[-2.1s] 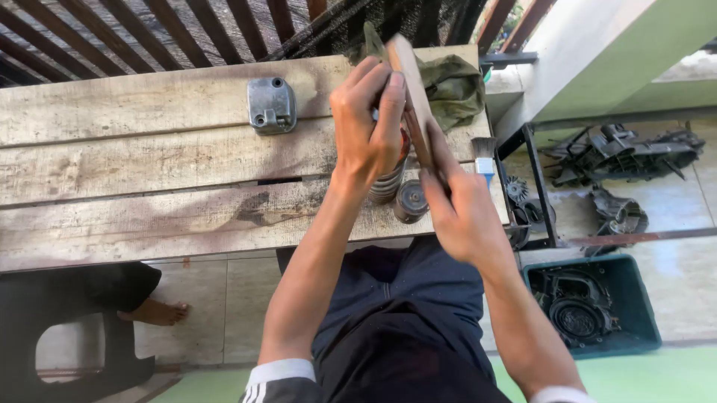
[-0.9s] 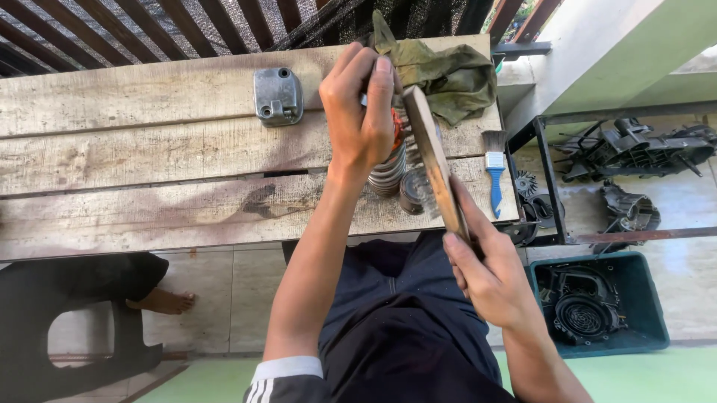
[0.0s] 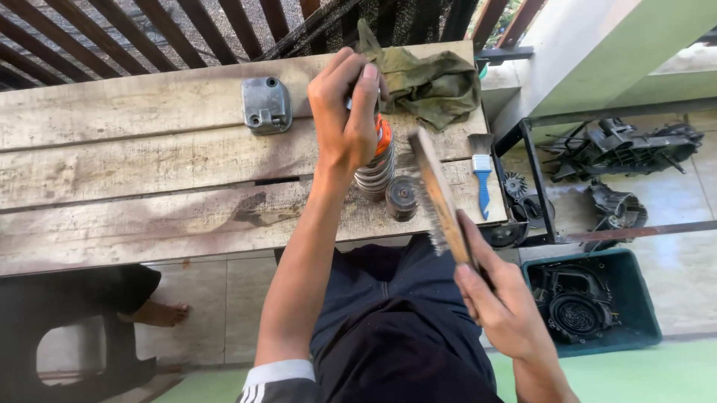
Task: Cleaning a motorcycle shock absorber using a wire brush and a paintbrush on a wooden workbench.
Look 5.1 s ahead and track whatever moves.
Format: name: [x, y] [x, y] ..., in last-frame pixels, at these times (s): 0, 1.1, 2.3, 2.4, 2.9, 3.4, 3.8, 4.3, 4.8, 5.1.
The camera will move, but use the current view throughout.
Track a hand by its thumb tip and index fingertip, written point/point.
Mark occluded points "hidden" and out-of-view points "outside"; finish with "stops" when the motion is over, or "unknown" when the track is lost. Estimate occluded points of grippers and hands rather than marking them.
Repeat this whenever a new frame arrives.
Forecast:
shock absorber with silver spring and orange collar: [376, 160] [381, 170] [372, 168] [381, 168] [383, 168] [391, 172] [390, 159] [378, 155] [363, 153] [360, 155]
wooden-handled wire brush: [440, 201] [413, 132] [406, 142] [416, 141] [420, 133] [426, 107] [429, 179] [419, 157] [482, 188] [428, 186]
left hand: [369, 70]/[375, 94] [384, 80]/[378, 98] [371, 68]/[375, 88] [386, 68]/[381, 89] [388, 66]/[387, 86] [417, 71]/[413, 88] [413, 53]/[408, 70] [385, 50]/[382, 69] [364, 64]/[375, 93] [357, 67]/[371, 94]
right hand: [463, 268]/[462, 214] [426, 197]/[425, 147] [411, 210]/[422, 154] [424, 210]/[432, 158] [426, 192]/[438, 142] [426, 162]/[434, 112] [423, 246]/[448, 193] [420, 230]/[440, 169] [489, 232]/[516, 188] [454, 221]/[459, 188]

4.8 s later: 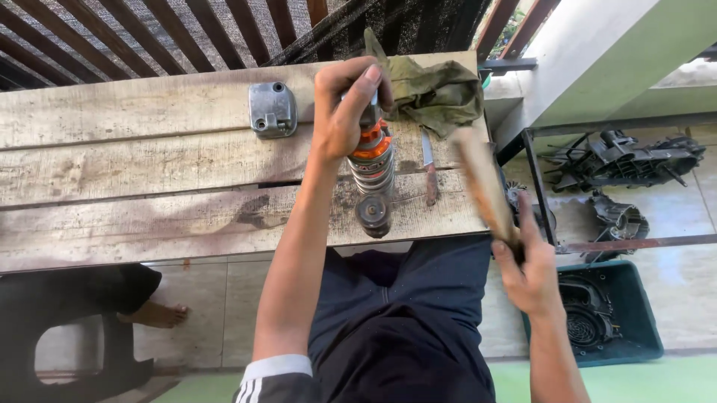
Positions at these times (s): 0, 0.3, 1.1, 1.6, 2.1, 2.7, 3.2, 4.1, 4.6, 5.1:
shock absorber with silver spring and orange collar: [371, 159] [367, 161] [382, 162] [391, 171] [384, 169] [383, 166] [384, 168] [387, 180] [386, 178] [382, 173]
wooden-handled wire brush: [488, 196] [435, 192] [433, 184] [428, 136] [427, 171] [423, 164] [421, 158] [428, 126] [429, 152] [427, 163]
left hand: [374, 72]/[384, 100] [366, 76]/[380, 101] [389, 77]/[393, 101] [401, 89]/[397, 103] [388, 71]/[385, 91] [386, 64]/[380, 87] [382, 70]/[382, 91] [405, 83]/[397, 97] [400, 84]/[399, 104] [394, 77]/[388, 97]
right hand: [496, 240]/[524, 196] [460, 228]/[466, 195] [452, 251]/[455, 209] [436, 207]/[444, 163] [437, 248]/[450, 200] [430, 239]/[443, 192] [428, 236]/[442, 188] [437, 197]/[447, 149] [433, 228]/[449, 182] [430, 240]/[446, 195]

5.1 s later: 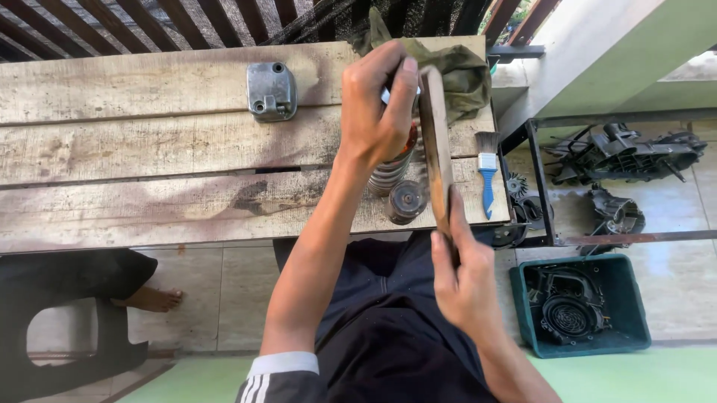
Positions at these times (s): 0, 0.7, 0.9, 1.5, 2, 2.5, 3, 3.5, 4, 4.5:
wooden-handled wire brush: [438, 154] [436, 119] [454, 113] [452, 187] [430, 151] [431, 112] [426, 110] [444, 149] [426, 159] [432, 127]
left hand: [410, 61]/[402, 83] [413, 78]/[405, 88] [419, 83]/[411, 94] [423, 74]/[419, 93] [395, 55]/[393, 78] [397, 51]/[389, 71] [392, 54]/[381, 74] [417, 48]/[413, 71] [389, 48]/[392, 69] [400, 54]/[395, 75]
right hand: [438, 235]/[456, 189] [445, 185]/[456, 142] [457, 179]/[471, 134] [459, 263]/[475, 216] [431, 232]/[451, 179] [433, 190]/[449, 142] [432, 182]/[445, 131] [434, 227]/[460, 179] [419, 238]/[446, 190] [425, 206]/[450, 155]

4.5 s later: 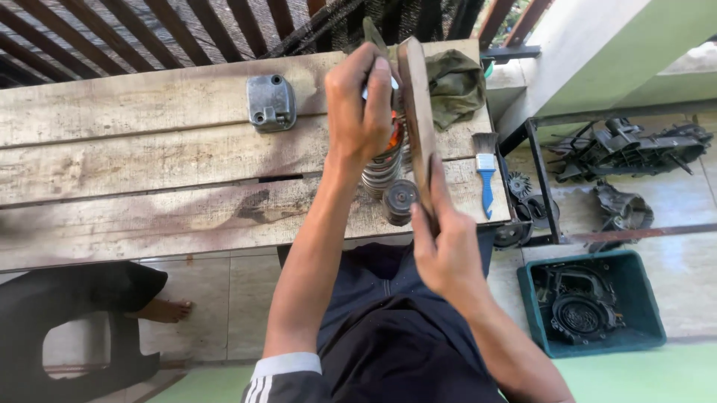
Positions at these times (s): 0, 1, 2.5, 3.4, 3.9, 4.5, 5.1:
shock absorber with silver spring and orange collar: [384, 157] [378, 156] [396, 176] [387, 165] [388, 169] [388, 164] [387, 163]
wooden-handled wire brush: [419, 129] [459, 179] [423, 111] [412, 99] [440, 105] [399, 71] [415, 89]
left hand: [382, 60]/[379, 81] [381, 80]/[389, 100] [408, 97]/[406, 113] [387, 87]/[386, 103] [401, 84]/[398, 96] [394, 77]/[392, 92] [388, 76]/[382, 93]
right hand: [417, 206]/[439, 156] [466, 245]/[479, 201] [431, 193]/[442, 140] [423, 180]/[430, 130] [445, 170]/[454, 129] [420, 140]/[413, 97] [427, 169]/[431, 120]

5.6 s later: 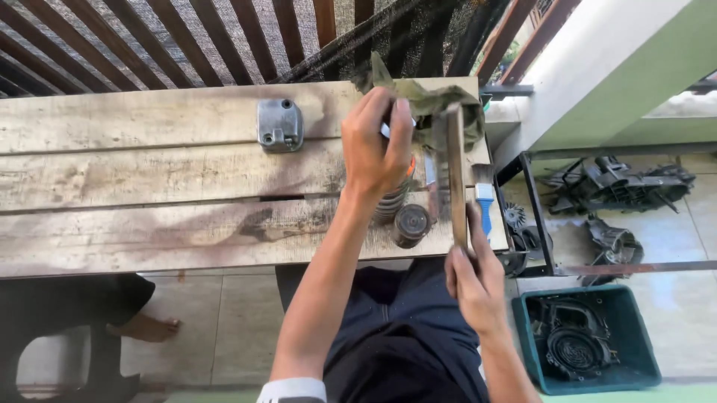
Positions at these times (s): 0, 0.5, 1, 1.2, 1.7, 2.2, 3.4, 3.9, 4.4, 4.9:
shock absorber with silver spring and orange collar: [394, 193] [399, 200] [401, 195] [408, 204] [398, 198] [395, 193] [388, 187] [401, 191] [378, 198] [384, 196]
wooden-handled wire brush: [456, 185] [446, 197] [445, 221] [452, 185] [438, 225] [437, 206] [429, 213] [442, 198] [428, 203] [433, 199]
left hand: [402, 102]/[399, 113] [412, 110]/[404, 126] [418, 98]/[411, 114] [426, 118]/[423, 132] [410, 110]/[404, 127] [393, 110]/[391, 129] [391, 94]/[393, 114] [398, 104]/[398, 119] [405, 106]/[394, 117] [390, 107]/[386, 122]
right hand: [458, 250]/[472, 206] [454, 259]/[463, 214] [449, 286]/[464, 241] [452, 247]/[470, 201] [441, 292]/[457, 246] [440, 270]/[456, 225] [429, 274]/[447, 231] [449, 264]/[466, 216] [421, 266]/[441, 222] [434, 262]/[452, 219]

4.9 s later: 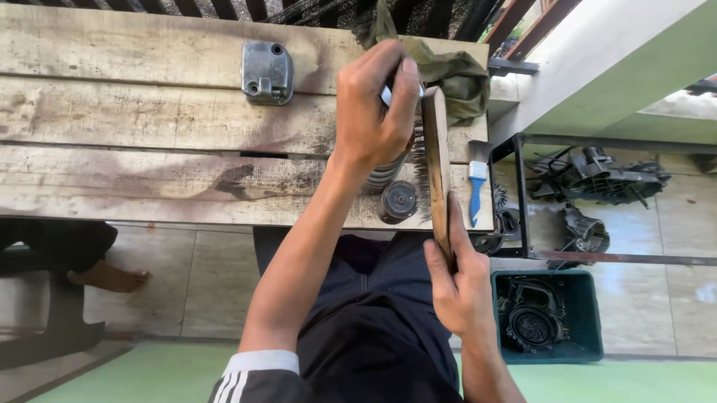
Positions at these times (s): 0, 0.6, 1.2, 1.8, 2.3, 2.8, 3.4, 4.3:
shock absorber with silver spring and orange collar: [389, 166] [399, 165] [385, 145] [401, 175] [407, 171] [412, 184] [398, 167] [403, 166]
wooden-handled wire brush: [438, 174] [446, 174] [458, 148] [444, 137] [473, 86] [455, 91] [448, 145] [449, 140]
left hand: [408, 62]/[400, 81] [420, 68]/[413, 91] [398, 59]/[401, 86] [422, 85]/[414, 100] [437, 86]/[426, 101] [455, 97]/[443, 111] [410, 83]/[404, 100] [417, 89]/[413, 103]
right hand: [430, 241]/[455, 197] [434, 242]/[462, 197] [448, 205]/[474, 162] [431, 219]/[453, 164] [469, 150]/[483, 104] [450, 168]/[462, 121] [447, 232]/[463, 177] [444, 223]/[463, 171]

